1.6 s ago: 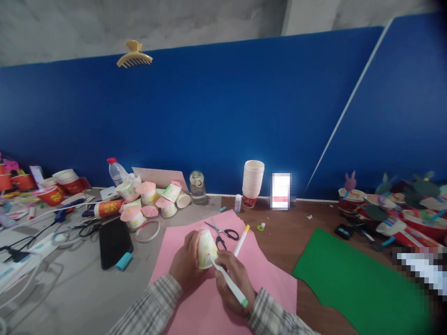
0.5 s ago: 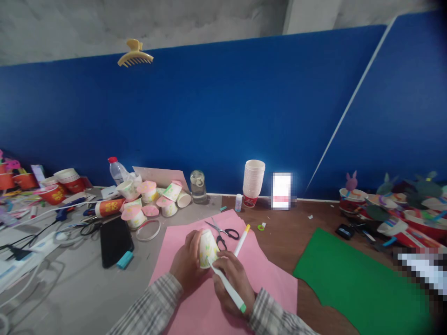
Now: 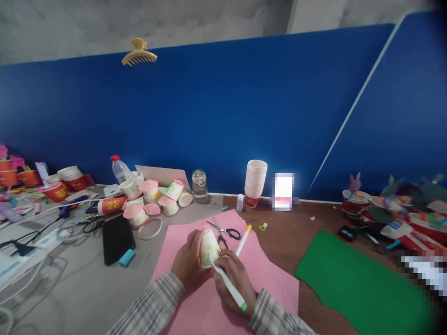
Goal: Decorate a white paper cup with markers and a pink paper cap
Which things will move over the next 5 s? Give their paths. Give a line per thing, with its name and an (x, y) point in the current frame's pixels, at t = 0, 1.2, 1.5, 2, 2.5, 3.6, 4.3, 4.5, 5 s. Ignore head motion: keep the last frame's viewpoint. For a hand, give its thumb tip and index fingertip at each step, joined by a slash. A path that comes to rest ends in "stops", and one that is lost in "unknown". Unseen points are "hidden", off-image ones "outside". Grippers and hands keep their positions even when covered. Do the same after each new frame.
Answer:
white marker with green end: (230, 287) (228, 283) (232, 284) (238, 273) hidden (231, 276) stops
right hand: (216, 272)/(212, 268) (216, 270)/(213, 266) (219, 269)/(214, 266) (223, 262)/(220, 245) unknown

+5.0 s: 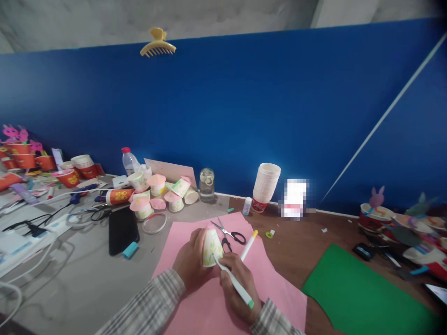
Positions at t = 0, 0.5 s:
right hand: (223, 271)/(217, 265) (229, 262)/(224, 251)

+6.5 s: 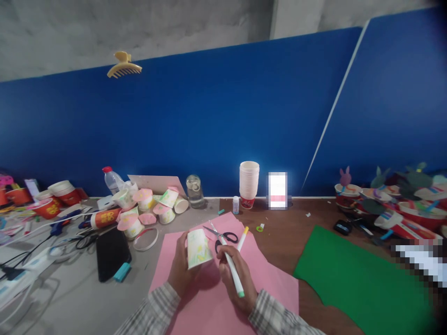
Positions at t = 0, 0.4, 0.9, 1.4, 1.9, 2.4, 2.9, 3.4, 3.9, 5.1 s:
white paper cup with pink cap: (198, 248) (200, 249) (203, 251) (202, 252) (205, 254) stops
white marker with green end: (233, 270) (232, 269) (233, 273) (233, 274) (233, 279) (231, 282) (230, 282) (228, 287) stops
left hand: (205, 257)/(188, 231) (210, 259)/(191, 233) (205, 259)/(193, 233) (204, 259)/(194, 233) (204, 263)/(198, 235) (203, 265)/(199, 235) (202, 266)/(199, 235) (202, 266)/(198, 236) (201, 266)/(199, 235) (206, 268)/(202, 236)
right hand: (222, 264)/(219, 252) (221, 266)/(219, 252) (223, 268)/(217, 253) (222, 270)/(216, 255) (221, 274)/(214, 262) (220, 274)/(212, 268) (219, 274)/(211, 269) (215, 280)/(207, 274) (216, 277)/(209, 271) (214, 282)/(206, 275)

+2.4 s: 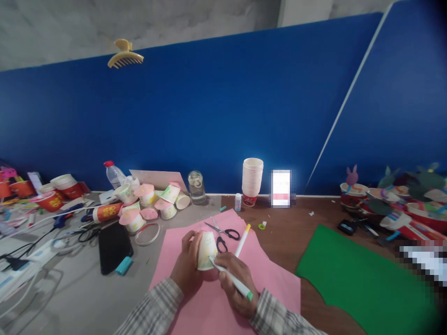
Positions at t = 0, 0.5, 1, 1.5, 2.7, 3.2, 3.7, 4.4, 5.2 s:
right hand: (222, 271)/(214, 265) (220, 271)/(213, 265) (217, 277)/(209, 270) (218, 274)/(211, 268) (215, 278)/(208, 272) (219, 276)/(212, 274) (216, 275)/(209, 271) (221, 273)/(215, 272) (221, 268)/(216, 261)

